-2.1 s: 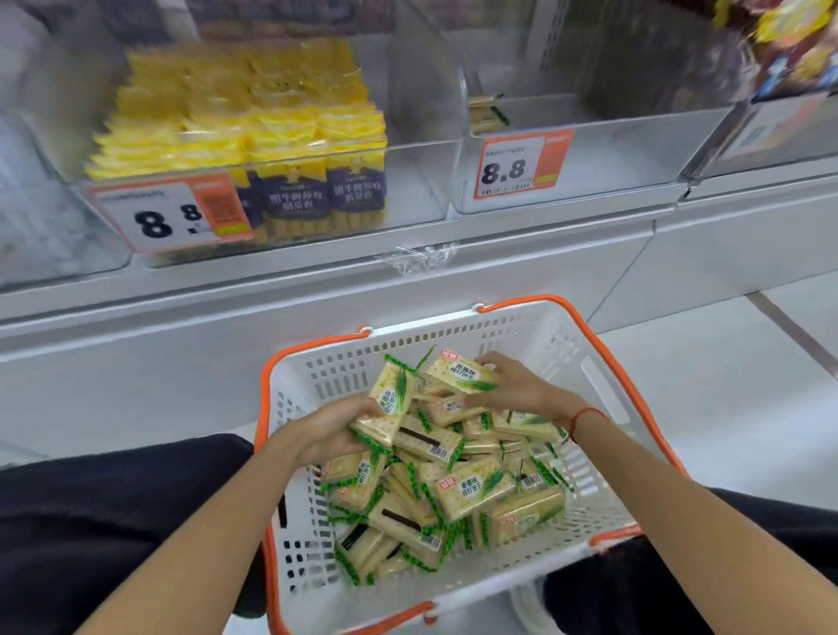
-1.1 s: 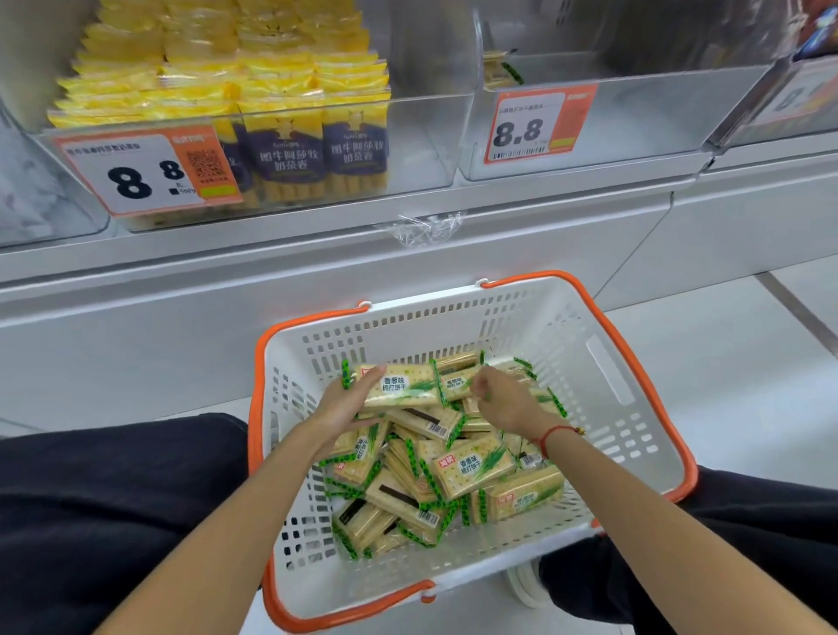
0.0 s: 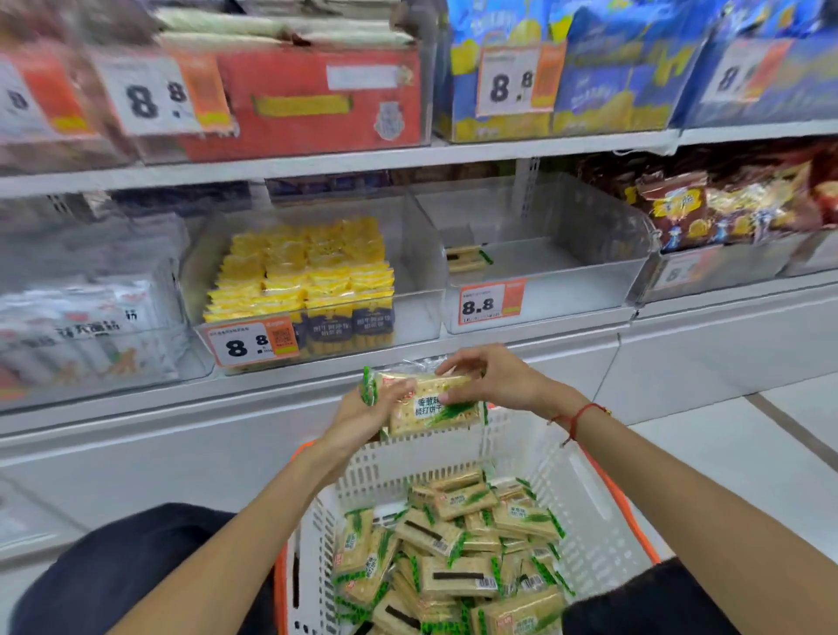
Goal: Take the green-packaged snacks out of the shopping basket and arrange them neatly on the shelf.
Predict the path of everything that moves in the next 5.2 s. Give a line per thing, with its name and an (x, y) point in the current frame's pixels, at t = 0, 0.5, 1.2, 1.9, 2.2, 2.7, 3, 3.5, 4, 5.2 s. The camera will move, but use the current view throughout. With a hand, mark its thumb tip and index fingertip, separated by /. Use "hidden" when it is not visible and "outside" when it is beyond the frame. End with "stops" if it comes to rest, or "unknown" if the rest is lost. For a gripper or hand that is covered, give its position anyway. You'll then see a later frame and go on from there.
stack of green-edged cracker packs: (429, 403) (512, 262) (522, 237) (510, 239) (508, 239) stops
green-edged cracker packs: (466, 259) (466, 259) (466, 259) (466, 259) (466, 259) (460, 247) (453, 241) (457, 238) (460, 243) (454, 238)
left hand: (418, 372)/(409, 390) (495, 237)/(489, 248) (517, 238)/(503, 218) (509, 236)/(497, 220) (493, 246)/(493, 212) (467, 256)/(456, 240) (451, 236)/(455, 227) (462, 228)/(461, 210) (457, 258)/(457, 219) (450, 234)/(455, 224)
right hand: (438, 400)/(435, 375) (531, 261)/(522, 247) (532, 237)/(546, 219) (525, 236)/(519, 209) (515, 240)/(512, 216) (517, 243)/(516, 217) (517, 245)/(516, 217) (520, 241)/(515, 212) (517, 244)/(521, 215) (513, 239)/(511, 213)

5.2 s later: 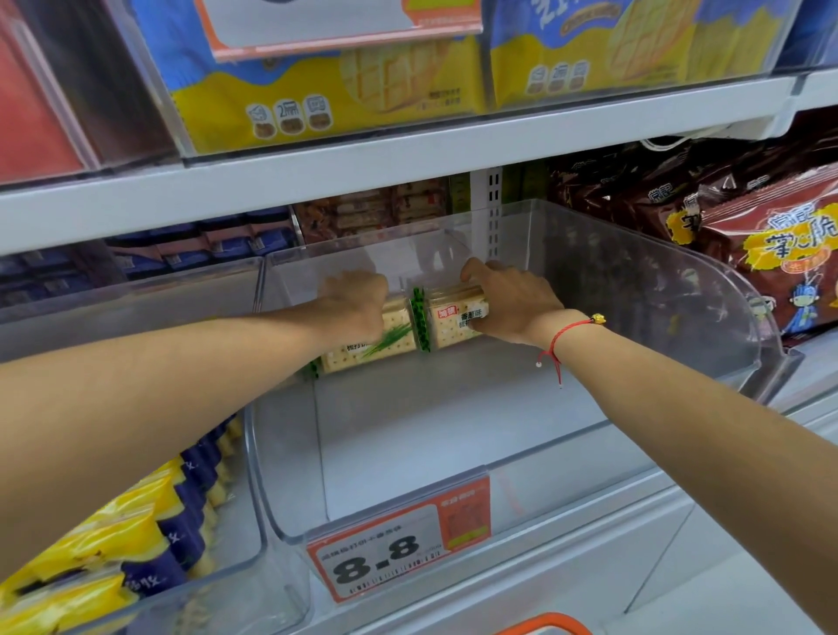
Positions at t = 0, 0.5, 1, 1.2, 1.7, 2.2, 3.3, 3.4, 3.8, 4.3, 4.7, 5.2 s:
stack of green-edged cracker packs: (457, 316) (458, 317) (474, 309) stops
right hand: (473, 321)/(464, 278) (481, 330)/(466, 294) (491, 361)/(470, 337) (520, 380)/(488, 364) outside outside outside outside outside outside outside outside

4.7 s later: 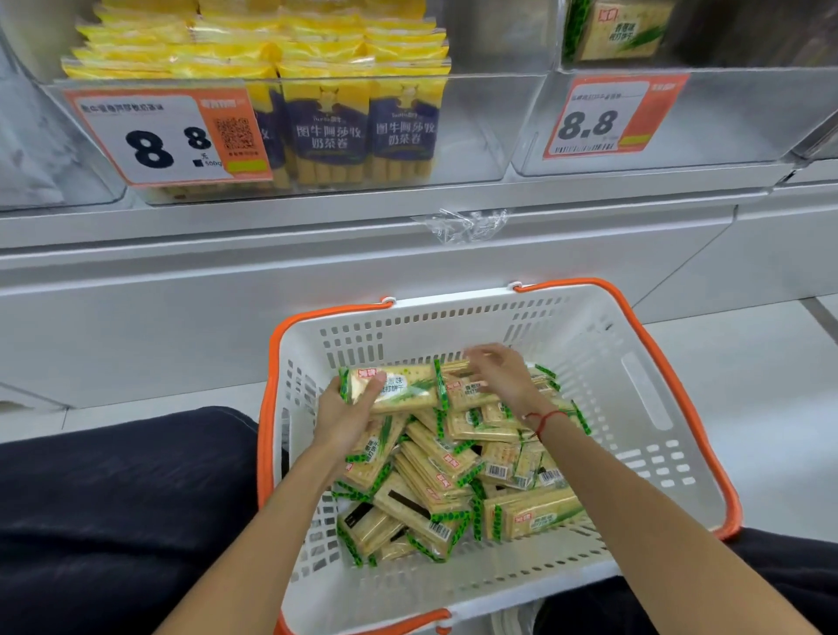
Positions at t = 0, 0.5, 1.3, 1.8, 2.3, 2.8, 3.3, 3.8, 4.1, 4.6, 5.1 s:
stack of green-edged cracker packs: (393, 389) (388, 378) (398, 365) (456, 358) (655, 165) outside (580, 22) (539, 41) stops
green-edged cracker pack: (471, 389) (476, 391) (485, 343) hidden hidden hidden hidden hidden hidden hidden hidden
left hand: (386, 368)/(350, 370) (360, 375)/(365, 377) (355, 343)/(362, 338) (443, 318)/(413, 310) (642, 190)/(591, 117) outside (555, 32)/outside (510, 46)/(487, 15) (506, 22)/outside (511, 20)/outside (511, 24)/outside
right hand: (465, 351)/(468, 356) (467, 386)/(517, 370) (514, 331)/(517, 323) (466, 353)/(454, 356) (707, 187)/(659, 128) (749, 24)/outside (611, 36)/(595, 1) (563, 46)/outside (562, 39)/outside (556, 55)/outside (557, 55)/outside

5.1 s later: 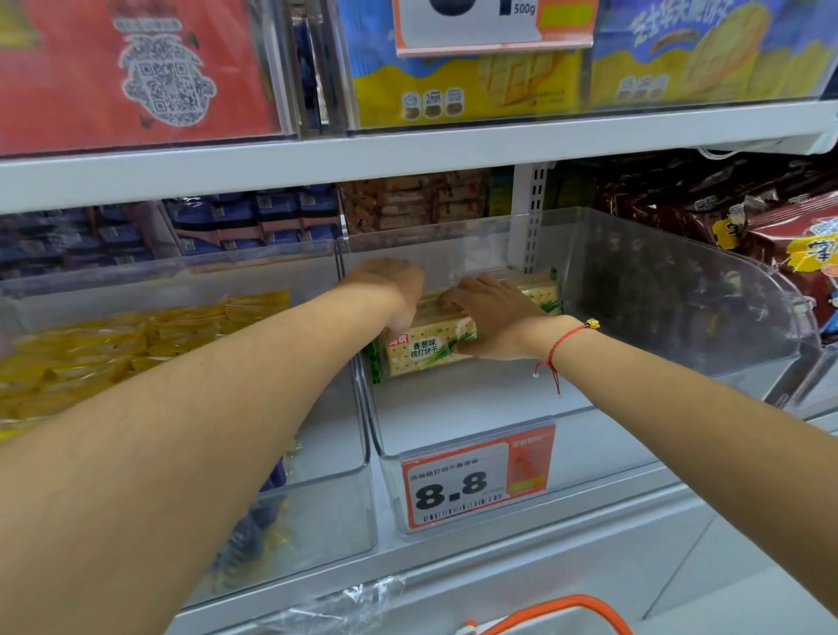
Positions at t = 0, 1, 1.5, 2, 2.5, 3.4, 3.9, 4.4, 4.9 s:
stack of green-edged cracker packs: (426, 340) (432, 341) (444, 346) stops
left hand: (392, 334)/(408, 301) (401, 332)/(407, 320) (374, 412)/(398, 399) outside outside outside outside outside outside
right hand: (450, 346)/(436, 300) (483, 344)/(465, 333) (453, 439)/(484, 466) outside outside outside outside outside outside

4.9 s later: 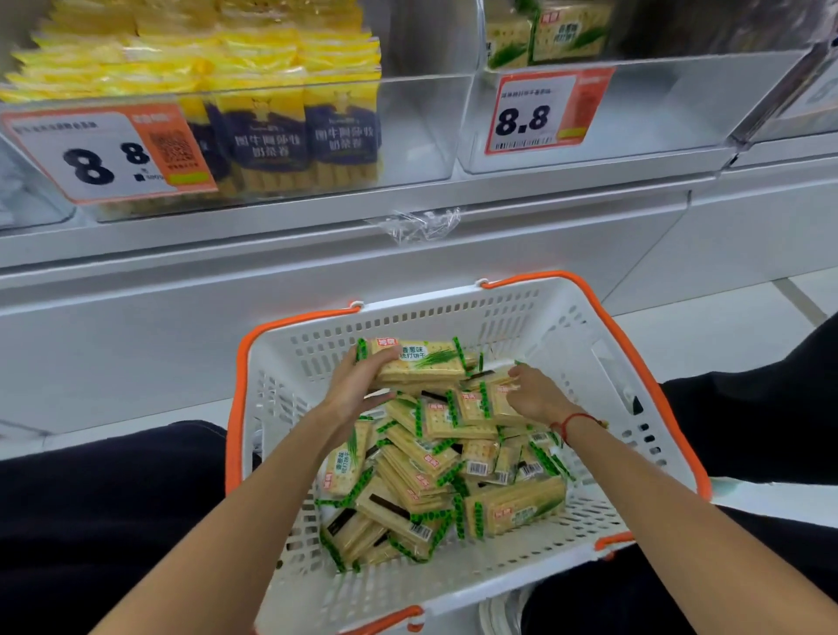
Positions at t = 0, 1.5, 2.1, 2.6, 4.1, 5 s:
stack of green-edged cracker packs: (414, 360) (415, 367) (423, 326) (488, 162) (500, 73) (501, 74)
left hand: (402, 349)/(371, 342) (372, 364)/(379, 347) (409, 335)/(368, 281) (475, 200)/(424, 155) (482, 58)/(466, 36) (483, 37)/(470, 42)
right hand: (505, 390)/(509, 372) (438, 389)/(425, 337) (433, 324)/(430, 313) (511, 173)/(525, 69) (508, 83)/outside (534, 55)/(537, 59)

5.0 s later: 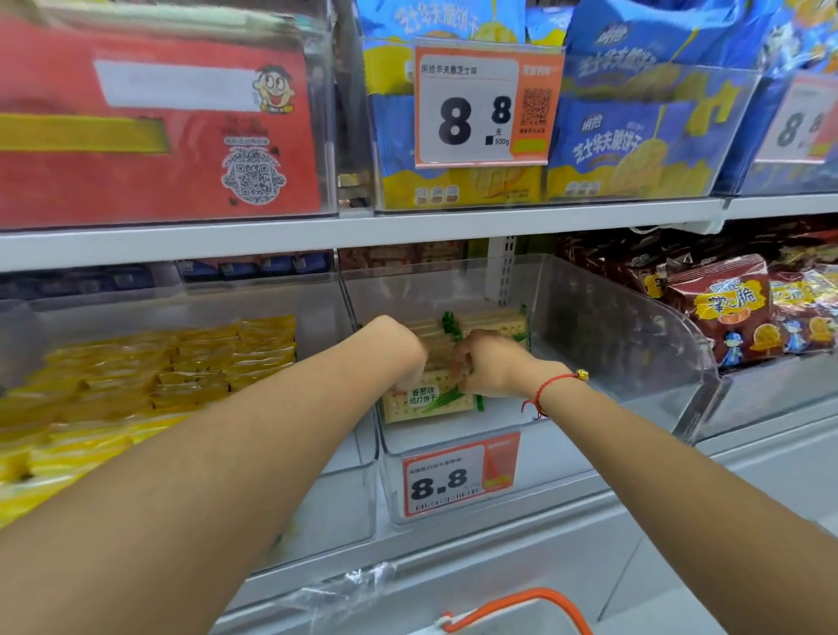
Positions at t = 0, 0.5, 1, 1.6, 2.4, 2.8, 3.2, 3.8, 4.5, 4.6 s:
left hand: (405, 372)/(398, 368) (426, 378)/(430, 370) outside outside outside outside outside outside outside outside
right hand: (458, 373)/(461, 377) (481, 392)/(486, 389) outside outside outside outside outside outside outside outside

